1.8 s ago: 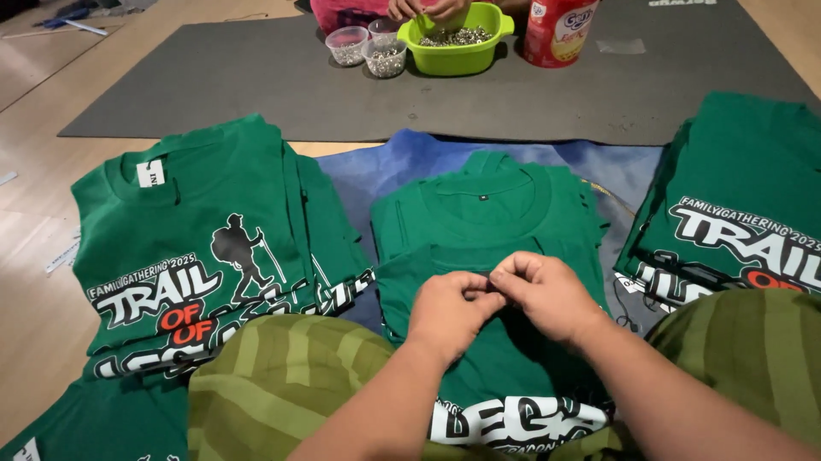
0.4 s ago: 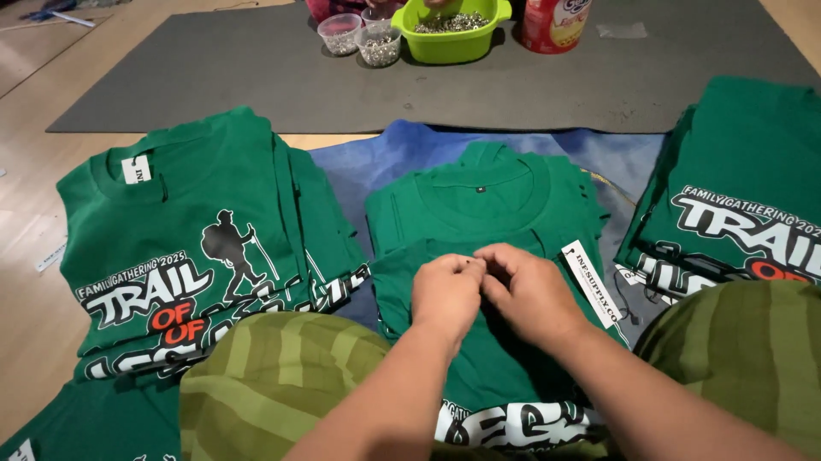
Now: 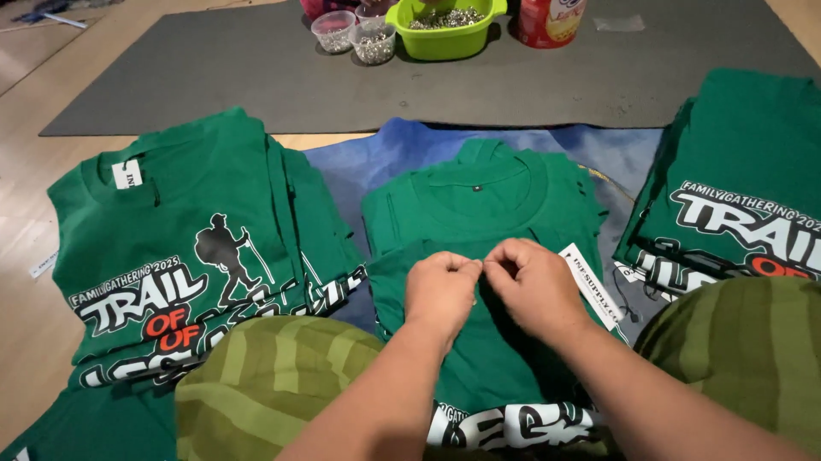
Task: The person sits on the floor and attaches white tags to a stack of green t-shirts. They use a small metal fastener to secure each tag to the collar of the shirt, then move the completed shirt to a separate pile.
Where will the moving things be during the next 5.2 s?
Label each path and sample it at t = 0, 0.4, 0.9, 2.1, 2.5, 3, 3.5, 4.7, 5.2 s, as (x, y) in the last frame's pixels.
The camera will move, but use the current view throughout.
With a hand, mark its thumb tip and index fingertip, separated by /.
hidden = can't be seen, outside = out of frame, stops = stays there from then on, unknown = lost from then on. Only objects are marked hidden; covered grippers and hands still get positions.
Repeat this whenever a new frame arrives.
white hang tag with string and pin: (591, 286) (600, 290) (617, 300) (614, 289) (613, 287) stops
left hand: (472, 266)/(476, 274) (472, 262)/(478, 269) (481, 265)/(485, 243) (485, 278)/(480, 261) (493, 285)/(479, 259) (482, 283)/(479, 260) (478, 274)/(477, 255) stops
right hand: (490, 273)/(489, 275) (495, 270)/(489, 267) (523, 250)/(519, 253) (510, 254)/(503, 259) (508, 256)/(503, 262) (500, 269)/(498, 275) (497, 273)/(498, 277) stops

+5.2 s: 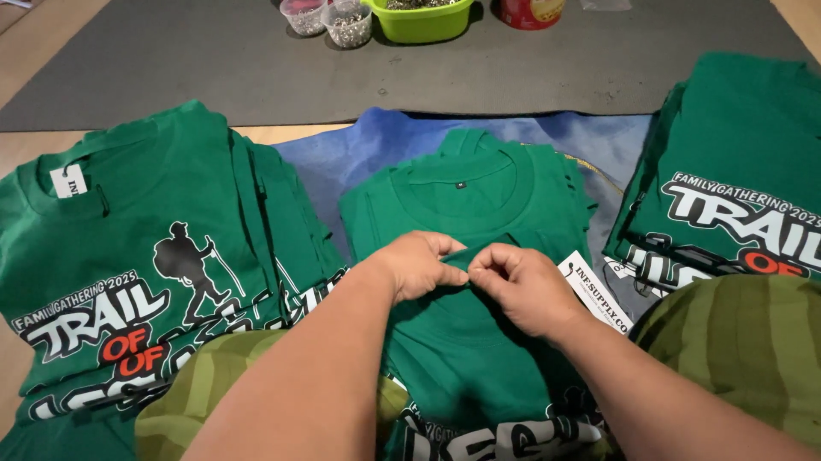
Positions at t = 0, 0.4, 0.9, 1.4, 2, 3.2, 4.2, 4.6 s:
left hand: (464, 278)/(462, 254) (462, 274)/(459, 250) (464, 269)/(461, 257) (454, 276)/(456, 275) (450, 271)/(449, 276) (452, 286)/(447, 290) (451, 271)/(456, 277) (455, 271)/(458, 274)

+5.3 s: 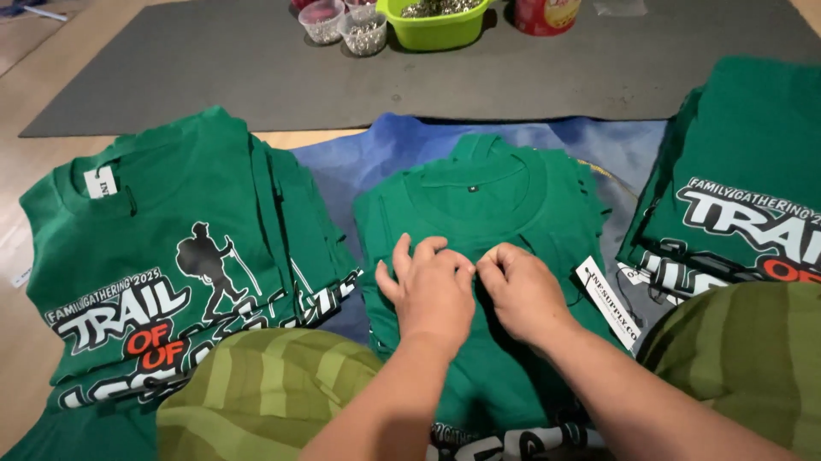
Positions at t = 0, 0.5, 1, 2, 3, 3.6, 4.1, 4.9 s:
left hand: (464, 270)/(466, 278) (467, 271)/(460, 281) (468, 275)/(464, 281) (469, 277)/(471, 284) (463, 269)/(466, 274) (464, 268)/(468, 274) (467, 271)/(470, 276) (413, 252)/(421, 246)
right hand: (484, 267)/(487, 283) (485, 273)/(484, 282) (484, 273)/(482, 280) (486, 272)/(485, 284) (487, 272)/(486, 282) (487, 272)/(486, 281) (485, 278)/(485, 283) (503, 276)/(499, 264)

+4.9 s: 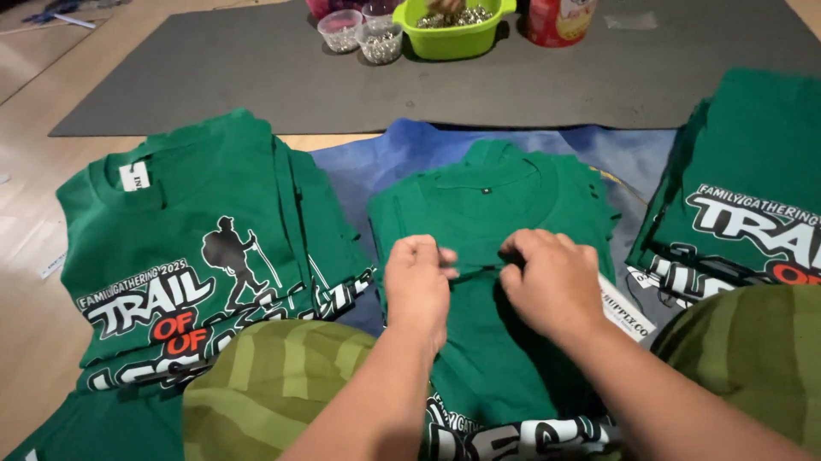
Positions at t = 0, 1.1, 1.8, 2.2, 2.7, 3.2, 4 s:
white hang tag with string and pin: (621, 309) (529, 312) (495, 318) (495, 316) (491, 298) (482, 300) (496, 295)
left hand: (425, 245)/(433, 240) (458, 321)/(455, 320) (474, 325)/(480, 320) (477, 315)/(484, 314) (480, 316)/(490, 316) (469, 266)/(493, 282) (463, 317)/(477, 297)
right hand: (513, 270)/(509, 259) (523, 290)/(517, 296) (497, 292)/(495, 300) (498, 292)/(497, 298) (496, 282)/(496, 280) (494, 280)/(498, 281) (502, 275)/(507, 271)

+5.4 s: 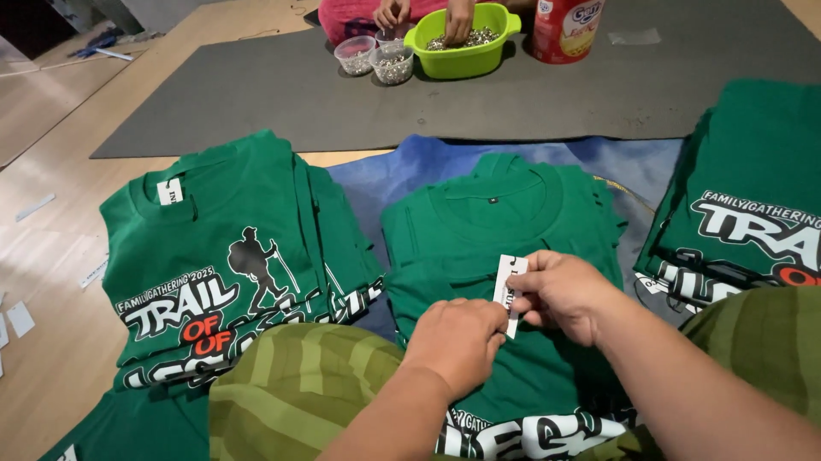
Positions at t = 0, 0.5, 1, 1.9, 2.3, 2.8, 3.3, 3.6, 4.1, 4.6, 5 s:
green printed t-shirt: (508, 361) (508, 361) (512, 354) (515, 348) (517, 346) (521, 346) (522, 347) (523, 346) (516, 345) (511, 351) (501, 354)
white hang tag with string and pin: (509, 295) (510, 286) (515, 295) (515, 295) (515, 295) (515, 295) (515, 295) (515, 295) (517, 294) (513, 255) (504, 254)
left hand: (497, 338)/(496, 334) (502, 329)/(510, 329) (467, 296)/(469, 267) (471, 280)/(489, 248) (463, 283)/(486, 250) (448, 284)/(462, 244) (463, 272)/(488, 237) (467, 293)/(462, 278) (434, 278)/(418, 263) (438, 284)/(398, 277) (455, 302)/(444, 289)
right hand: (515, 279)/(516, 276) (515, 292)/(518, 286) (536, 290)/(540, 258) (558, 277)/(563, 237) (575, 269)/(582, 247) (576, 272)/(598, 250) (563, 277)/(567, 262) (581, 269)/(584, 255) (559, 264)/(580, 264) (573, 299)/(588, 285) (546, 322)/(541, 271)

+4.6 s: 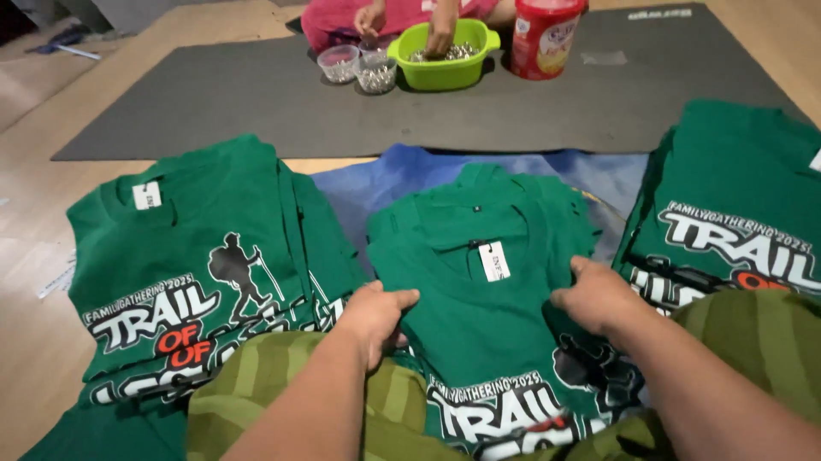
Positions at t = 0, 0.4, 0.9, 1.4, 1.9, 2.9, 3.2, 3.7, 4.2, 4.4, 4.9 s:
green printed t-shirt: (494, 353) (484, 356) (371, 367) outside outside outside outside outside stops
white hang tag with string and pin: (494, 261) (486, 260) (374, 255) (84, 415) outside outside outside outside hidden hidden hidden
left hand: (423, 290)/(382, 284) (439, 307)/(427, 295) (311, 303)/(319, 299) outside outside outside outside (139, 449)/(142, 455) (429, 321)/(429, 275) (455, 387)/(455, 289) (473, 394)/(485, 310)
right hand: (550, 303)/(563, 290) (526, 324)/(521, 276) (444, 298)/(473, 253) (161, 446)/(143, 386) outside/(53, 400) outside outside (156, 439)/(165, 435) (435, 298)/(429, 256) (462, 321)/(469, 264) (493, 340)/(493, 269)

